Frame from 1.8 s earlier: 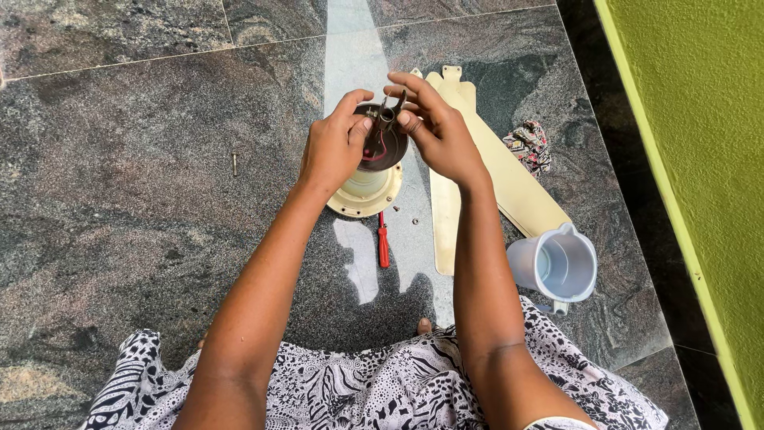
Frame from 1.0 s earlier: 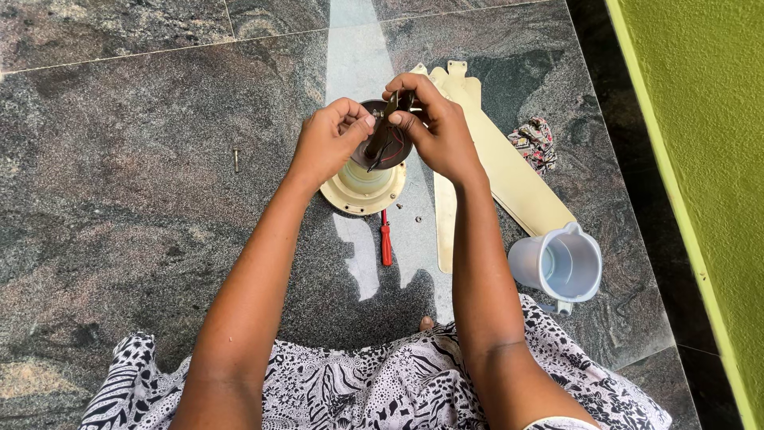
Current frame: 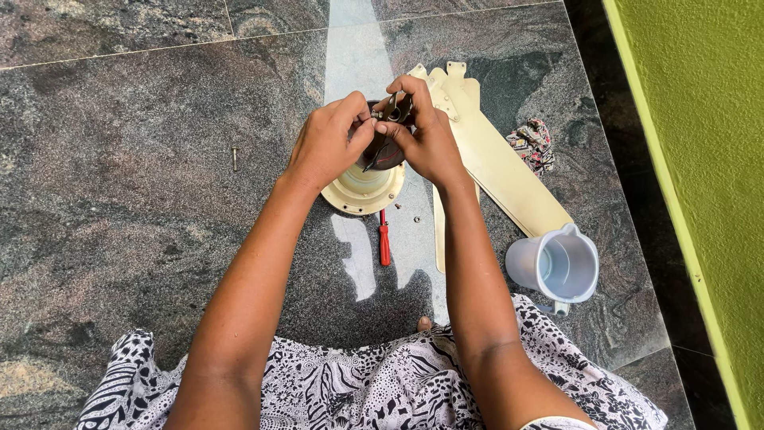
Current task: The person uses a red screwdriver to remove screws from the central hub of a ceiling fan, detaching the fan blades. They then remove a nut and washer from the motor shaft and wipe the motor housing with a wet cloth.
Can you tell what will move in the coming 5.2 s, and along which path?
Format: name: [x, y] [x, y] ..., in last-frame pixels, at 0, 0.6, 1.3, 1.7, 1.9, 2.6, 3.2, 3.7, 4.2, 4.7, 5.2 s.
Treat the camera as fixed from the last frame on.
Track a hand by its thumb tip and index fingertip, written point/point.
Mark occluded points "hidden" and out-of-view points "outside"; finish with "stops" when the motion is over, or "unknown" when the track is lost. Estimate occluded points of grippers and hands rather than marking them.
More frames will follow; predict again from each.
brown fan canopy cup: [380, 139] [380, 139] [380, 139] [380, 139] [380, 139] [380, 139] [380, 139] [380, 139] [401, 84] [404, 87] [393, 77]
left hand: [371, 122]/[359, 118] [368, 114]/[377, 79] [375, 115]/[375, 83] [355, 116]/[367, 83] [370, 115]/[378, 105] [389, 106]/[391, 78] [393, 99]/[389, 75] [349, 111]/[325, 89] [367, 98]/[368, 87] [368, 120]/[355, 79] [386, 121]/[359, 85]
right hand: [379, 126]/[392, 89] [377, 123]/[391, 84] [377, 122]/[391, 84] [383, 124]/[394, 85] [391, 125]/[394, 82] [400, 116]/[401, 74] [401, 105]/[402, 73] [424, 106]/[424, 100] [437, 90]/[423, 86] [439, 89]/[436, 70] [435, 116]/[429, 104]

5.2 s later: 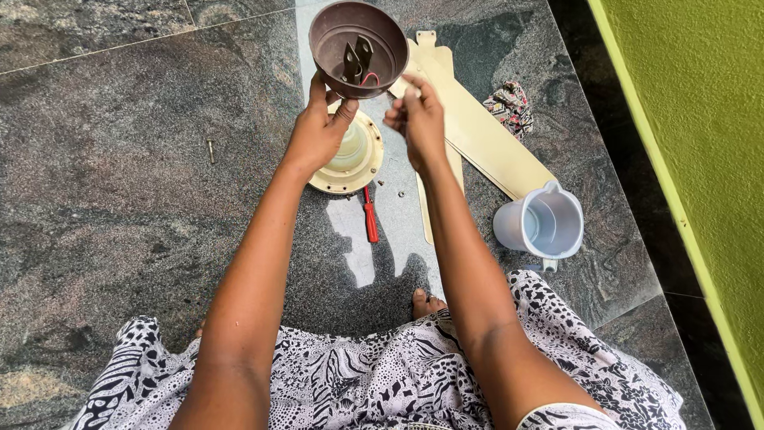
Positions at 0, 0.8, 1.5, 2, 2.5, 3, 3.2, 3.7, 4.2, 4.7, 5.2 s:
brown fan canopy cup: [358, 49] [373, 39] [377, 42] [355, 31] stops
cream fan canopy cone: [347, 146] [355, 139] [350, 140] [347, 135] [346, 141] [343, 139] [345, 133] [344, 123] [331, 110] stops
pale blue plastic jug: [542, 223] [542, 223] [542, 223] [542, 223] [542, 223] [542, 223] [542, 223] [542, 223] [542, 223] [542, 223] [503, 200]
left hand: [357, 98]/[326, 63] [364, 104]/[339, 72] [369, 113]/[339, 76] [327, 138]/[316, 144] [324, 135]/[327, 151] [320, 122]/[322, 133] [321, 109]/[321, 123] [318, 105]/[316, 122] [273, 122]/[277, 125] [402, 209]/[397, 207] [419, 195]/[413, 197]
right hand: [408, 89]/[402, 77] [345, 159]/[368, 118] [330, 145]/[347, 113] [337, 139]/[352, 118] [342, 135]/[350, 120] [364, 117]/[357, 114] [370, 98]/[362, 95] [372, 94]/[359, 93] [415, 120]/[415, 120] [547, 177]/[582, 164] [528, 192]/[533, 185]

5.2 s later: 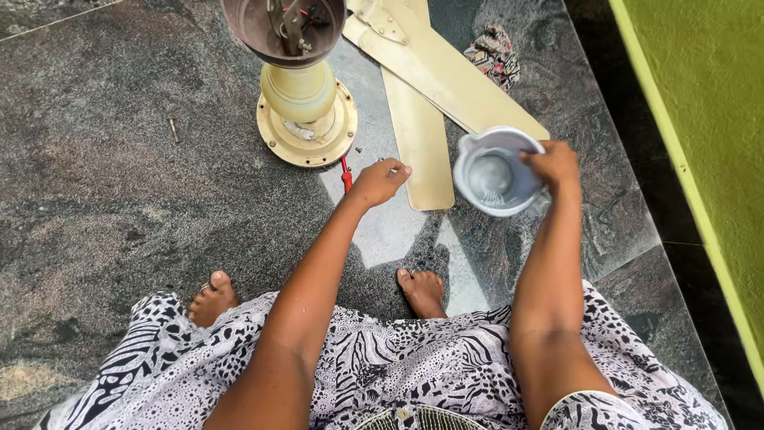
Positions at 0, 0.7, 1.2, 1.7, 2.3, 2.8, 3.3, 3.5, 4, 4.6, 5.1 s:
pale blue plastic jug: [499, 172] [195, 211] [152, 213] [173, 206] [192, 162] [178, 204] stops
patterned cloth rag: [493, 56] [493, 56] [493, 56] [493, 56] [493, 56] [493, 56] [537, 39] [515, 21] [142, 155] [236, 179] [206, 204]
left hand: [409, 170]/[402, 173] [181, 211]/[176, 206] [137, 198]/[138, 200] [144, 196]/[148, 209] [177, 159]/[151, 154] [437, 108]/[427, 80] [417, 113]/[406, 99] [390, 136]/[387, 128] [139, 179]/[134, 175] [223, 187]/[214, 187] [200, 170]/[213, 170]
right hand: [523, 158]/[528, 151] [228, 169]/[229, 157] [205, 230]/[194, 213] [188, 210]/[185, 209] [288, 139]/[283, 132] [472, 61]/[491, 38] [539, 58]/[548, 61] [557, 45]/[558, 38] [162, 202]/[173, 182] [230, 224]/[235, 208] [193, 204]/[199, 197]

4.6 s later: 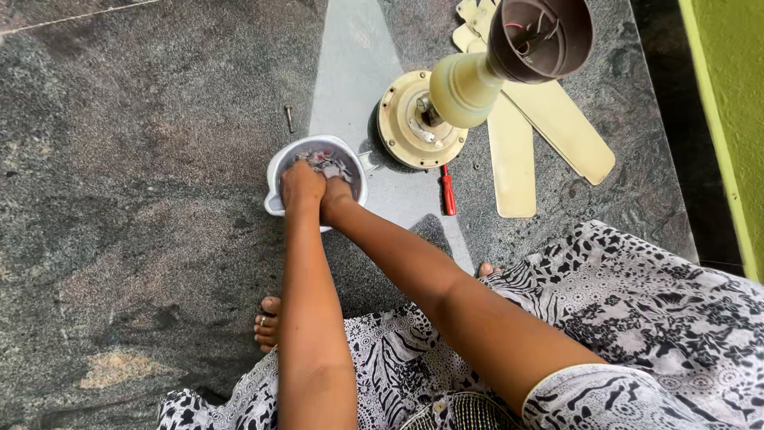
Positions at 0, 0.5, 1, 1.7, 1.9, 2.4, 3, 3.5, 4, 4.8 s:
patterned cloth rag: [322, 167] [312, 188] [305, 167] [307, 183] [303, 180] [297, 171] [295, 183] stops
left hand: [319, 173]/[308, 173] [307, 154]/[315, 155] [307, 171]/[309, 166] [292, 165]/[303, 164] [289, 163]/[306, 160] [287, 165]/[306, 156] [294, 168]/[307, 160] [292, 174]/[308, 157] [268, 181]/[292, 179] [281, 171]/[303, 162]
right hand: [316, 211]/[318, 196] [327, 184]/[329, 177] [313, 201]/[308, 172] [330, 199]/[319, 184] [330, 197]/[318, 174] [301, 197]/[308, 174] [295, 173]/[303, 170] [289, 182]/[284, 163] [278, 178]/[289, 181] [283, 180]/[297, 186]

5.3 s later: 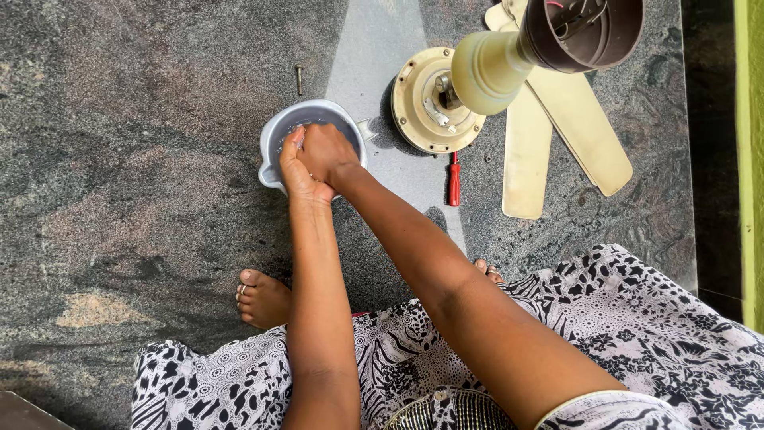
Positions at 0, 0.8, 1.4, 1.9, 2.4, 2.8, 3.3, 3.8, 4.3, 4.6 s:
brown fan canopy cup: [584, 23] [584, 23] [584, 23] [584, 23] [584, 23] [584, 23] [584, 23] [559, 12] [560, 23] [565, 16]
cream fan canopy cone: [488, 72] [488, 72] [488, 72] [483, 64] [456, 95] [445, 97] [448, 102] [443, 111] [456, 104] [463, 101]
patterned cloth rag: [300, 141] [307, 140] [433, 123] [541, 108] [486, 87] [478, 90] [458, 94] [461, 107] [456, 118] [517, 106]
left hand: [296, 129]/[312, 125] [272, 117]/[312, 110] [296, 132]/[316, 133] [490, 85]/[461, 18] [472, 102]/[464, 68] [445, 107]/[442, 62] [440, 102]/[444, 63] [430, 96]/[436, 78] [443, 79]/[432, 72] [443, 82]/[438, 61]
right hand: [293, 143]/[309, 147] [299, 144]/[301, 141] [305, 144]/[309, 147] [580, 86]/[557, 85] [502, 67]/[506, 59] [477, 80]/[482, 74] [475, 84]/[471, 84] [476, 102]/[479, 93] [465, 116]/[466, 105] [530, 92]/[540, 89]

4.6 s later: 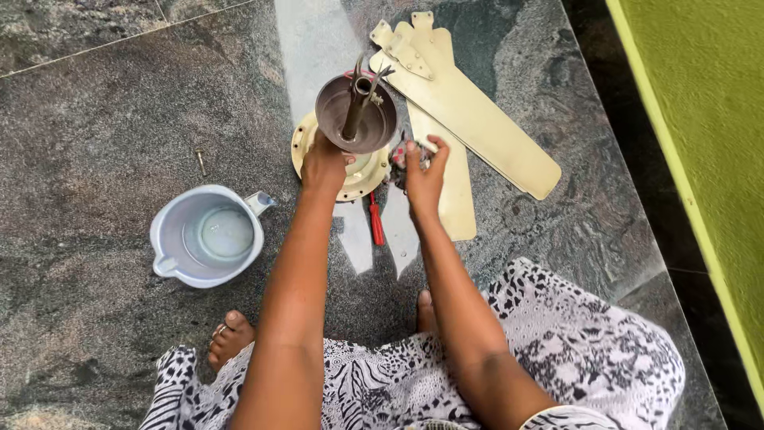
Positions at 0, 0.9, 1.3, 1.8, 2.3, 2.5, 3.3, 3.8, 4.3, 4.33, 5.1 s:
brown fan canopy cup: [356, 113] [362, 134] [367, 134] [361, 155] [361, 166] [365, 161] [364, 156] [365, 142] [363, 149] [364, 151] [371, 153]
patterned cloth rag: [406, 160] [430, 120] [381, 110] [377, 122] [392, 121] [383, 119] [443, 134] [379, 137] [377, 159] [378, 160] [374, 148]
left hand: [340, 149]/[335, 131] [348, 134]/[335, 90] [342, 138]/[339, 97] [347, 152]/[346, 106] [356, 131]/[355, 105] [353, 127]/[356, 102] [335, 118]/[335, 95] [333, 115]/[347, 103] [336, 116]/[342, 106] [336, 116]/[343, 105] [338, 117]/[351, 108]
right hand: [411, 148]/[424, 141] [422, 130]/[453, 112] [371, 133]/[367, 128] [385, 142]/[389, 139] [365, 150]/[375, 147] [372, 132]/[371, 135] [472, 122]/[470, 108] [364, 147]/[363, 115] [352, 148]/[339, 131] [355, 150]/[341, 134] [349, 184]/[351, 120]

